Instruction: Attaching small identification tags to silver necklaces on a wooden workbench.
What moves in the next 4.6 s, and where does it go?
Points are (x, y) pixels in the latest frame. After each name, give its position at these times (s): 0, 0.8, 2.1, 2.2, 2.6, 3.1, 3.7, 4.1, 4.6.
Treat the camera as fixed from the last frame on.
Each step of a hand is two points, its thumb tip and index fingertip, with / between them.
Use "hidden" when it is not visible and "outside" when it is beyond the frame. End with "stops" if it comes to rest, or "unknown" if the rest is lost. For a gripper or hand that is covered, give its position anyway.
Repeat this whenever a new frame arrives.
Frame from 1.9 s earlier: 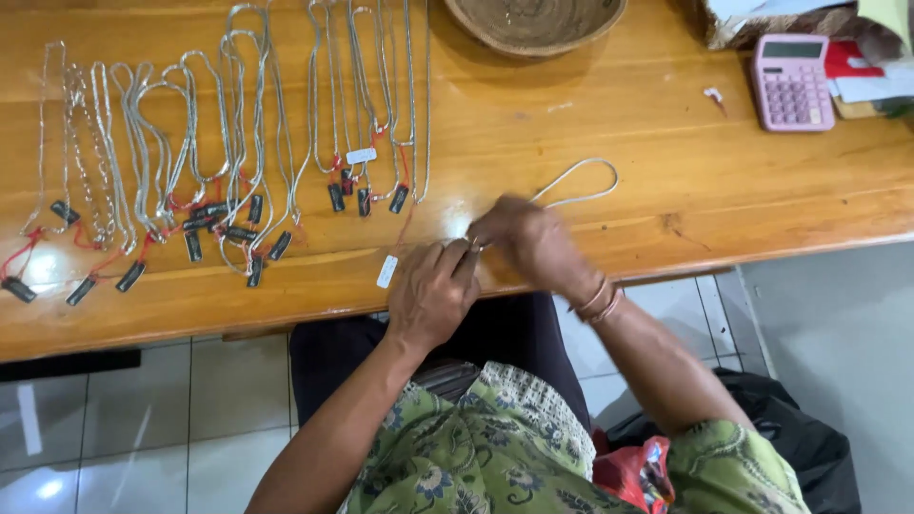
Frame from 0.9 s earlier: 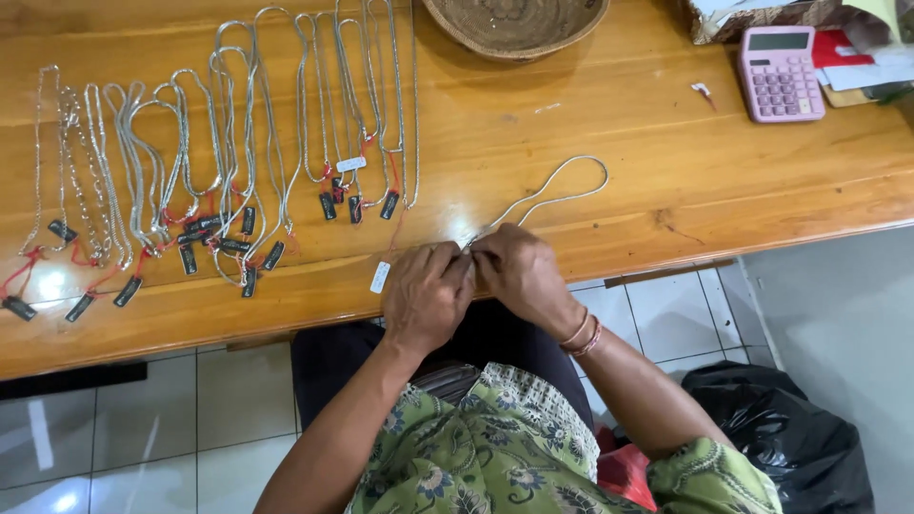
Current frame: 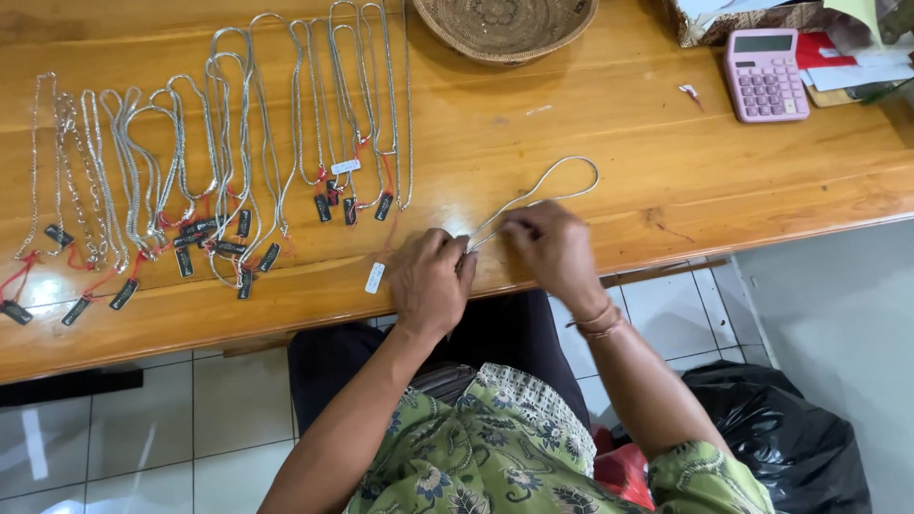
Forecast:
silver chain necklace with white tag: (531, 198) (530, 203) (513, 218) (513, 222) (509, 226) (508, 230) (518, 222) (529, 221) (521, 230)
left hand: (476, 249)/(466, 246) (466, 258)/(457, 268) (455, 252)/(443, 273) (460, 263)/(448, 279) (455, 265)/(444, 282) (455, 264)/(441, 284) (447, 266)/(441, 282) (451, 273)/(441, 281) (462, 265)/(468, 250)
right hand: (506, 226)/(500, 219) (469, 256)/(462, 253) (514, 233)/(507, 232) (549, 206)/(541, 206) (542, 209)/(535, 205) (533, 212)/(531, 218) (480, 259)/(480, 265) (473, 258)/(477, 261) (583, 230)/(580, 220)

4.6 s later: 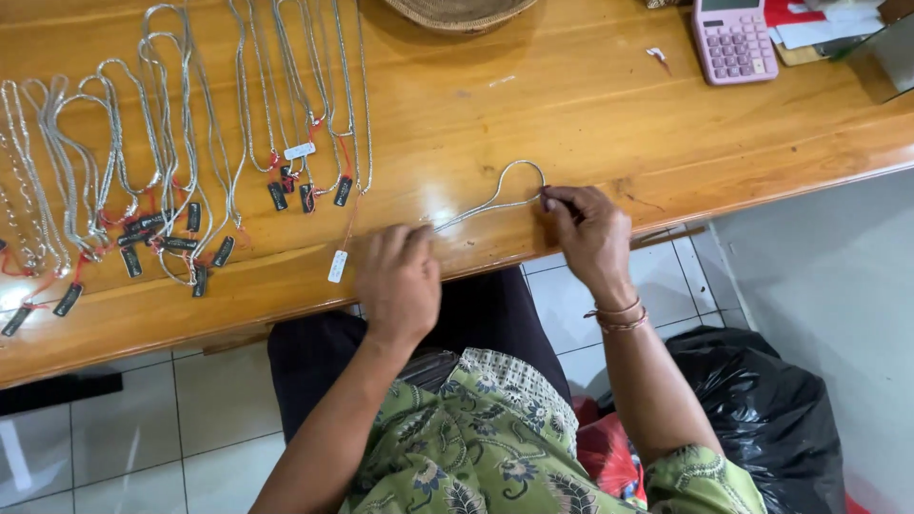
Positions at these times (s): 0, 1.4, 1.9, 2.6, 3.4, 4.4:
silver chain necklace with white tag: (486, 207) (468, 214) (466, 213) (448, 229) (484, 208) (449, 217)
left hand: (427, 247)/(431, 231) (442, 271)/(434, 255) (432, 248)/(427, 236) (407, 245)/(395, 248) (464, 219)/(453, 201) (409, 223)/(407, 227)
right hand: (549, 204)/(546, 194) (526, 192)/(526, 189) (503, 185)/(498, 175) (473, 188)/(466, 183) (526, 204)/(524, 196) (478, 183)/(472, 179)

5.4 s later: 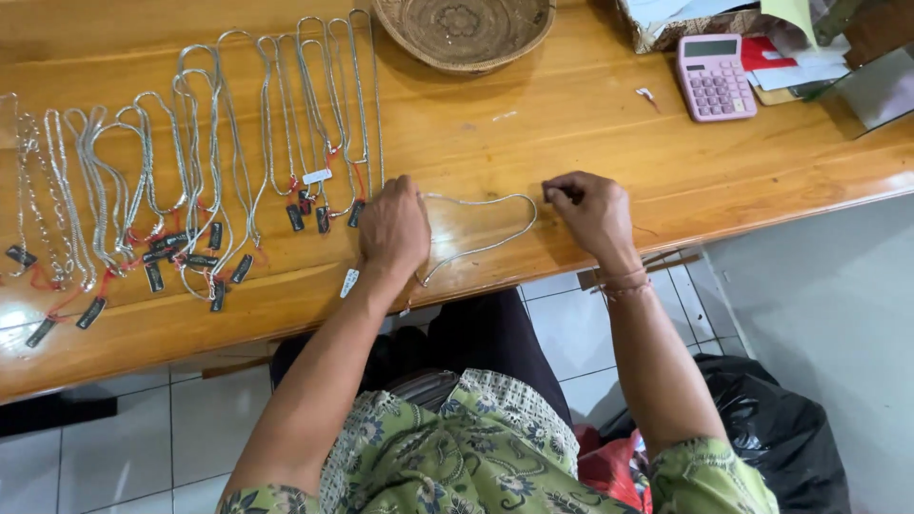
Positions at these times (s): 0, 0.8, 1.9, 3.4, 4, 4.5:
silver chain necklace with white tag: (474, 228) (479, 239) (478, 231) (459, 238) (456, 242) (475, 232)
left hand: (412, 200)/(413, 201) (471, 270)/(459, 272) (455, 274)/(452, 261) (437, 286)/(429, 295) (428, 247)/(423, 247) (434, 243)/(426, 247)
right hand: (549, 195)/(546, 187) (490, 252)/(488, 249) (524, 219)/(519, 209) (490, 248)/(485, 243) (476, 206)/(480, 203) (519, 194)/(515, 187)

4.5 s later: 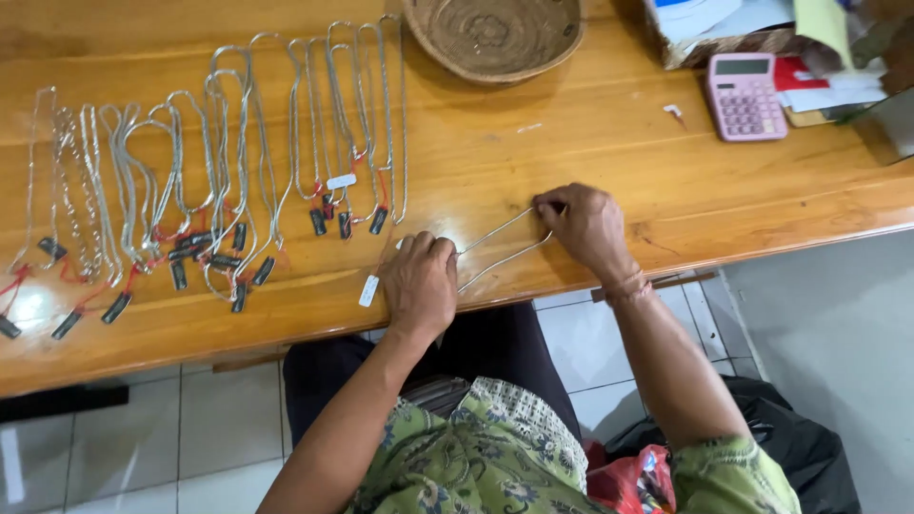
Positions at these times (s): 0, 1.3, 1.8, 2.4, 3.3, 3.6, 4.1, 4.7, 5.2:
silver chain necklace with white tag: (497, 247) (475, 265) (492, 242) (486, 249) (474, 267) (504, 247) (501, 234) (502, 234) (492, 237)
left hand: (455, 256)/(447, 260) (469, 308)/(462, 293) (446, 327)/(437, 302) (449, 329)/(432, 298) (456, 328)/(439, 302) (469, 247)/(496, 224) (444, 268)/(439, 260) (438, 280)/(431, 282) (437, 287)/(431, 286)
right hand: (542, 210)/(539, 203) (482, 254)/(476, 245) (430, 276)/(423, 271) (443, 258)/(443, 255) (484, 228)/(479, 221) (502, 271)/(502, 262) (526, 235)/(524, 232) (452, 280)/(450, 271) (502, 252)/(499, 245)

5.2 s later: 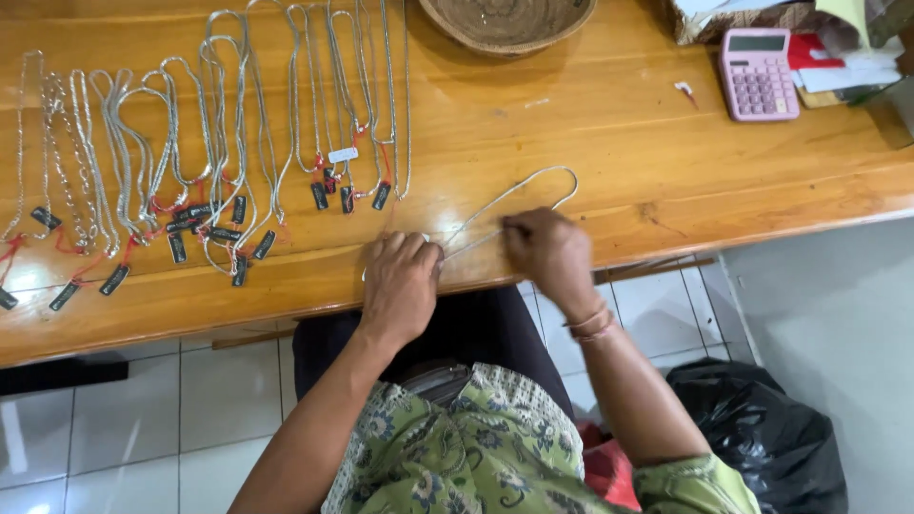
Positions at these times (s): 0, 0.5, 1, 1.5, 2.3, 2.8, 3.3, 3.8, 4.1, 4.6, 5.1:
silver chain necklace with white tag: (500, 214) (496, 222) (480, 229) (508, 210) (514, 211) (481, 235) (493, 233) (493, 231) (479, 231) (473, 235) (467, 242)
left hand: (442, 264)/(437, 263) (441, 271)/(435, 272) (431, 258)/(423, 261) (431, 260)/(421, 265) (458, 245)/(455, 237) (437, 251)/(429, 250) (436, 250)/(430, 250) (448, 228)/(440, 225) (435, 233)/(428, 237) (426, 242)/(419, 242) (423, 239)/(420, 246)
right hand: (509, 230)/(506, 223) (535, 225)/(533, 216) (490, 217)/(486, 211) (465, 238)/(462, 228) (483, 232)/(478, 224) (512, 206)/(510, 197) (541, 202)/(541, 195) (548, 189)/(545, 182) (468, 218)/(462, 212) (510, 193)/(504, 185) (487, 202)/(484, 199)

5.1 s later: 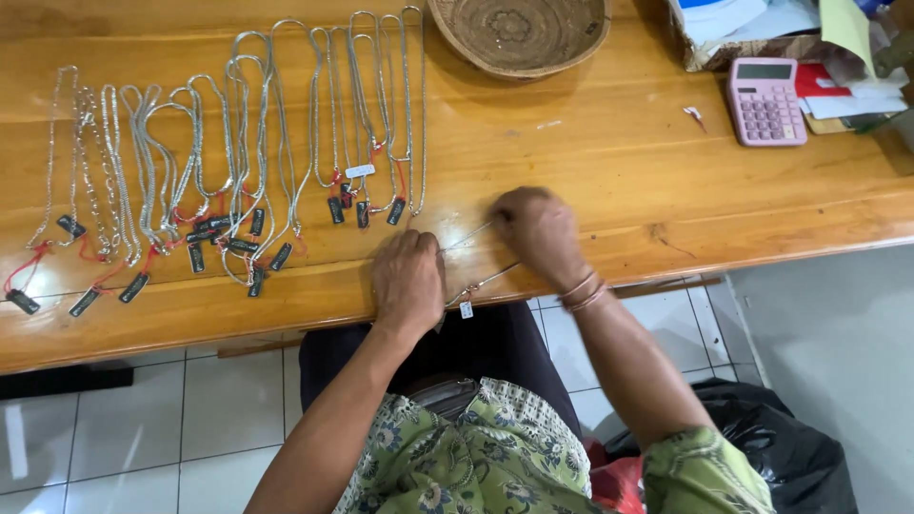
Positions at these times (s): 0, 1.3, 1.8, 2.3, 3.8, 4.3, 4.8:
silver chain necklace with white tag: (478, 257) (523, 234) (520, 231) (521, 238) (512, 246) (498, 250) (521, 244)
left hand: (436, 252)/(432, 260) (447, 256)/(440, 256) (442, 251)/(435, 259) (445, 260)/(436, 262) (448, 263)/(438, 266) (447, 260)/(438, 265) (455, 309)/(450, 287)
right hand: (499, 218)/(496, 215) (456, 253)/(448, 244) (460, 253)/(456, 250) (484, 246)/(478, 239) (488, 250)/(485, 242) (506, 238)/(501, 229) (452, 271)/(449, 261)

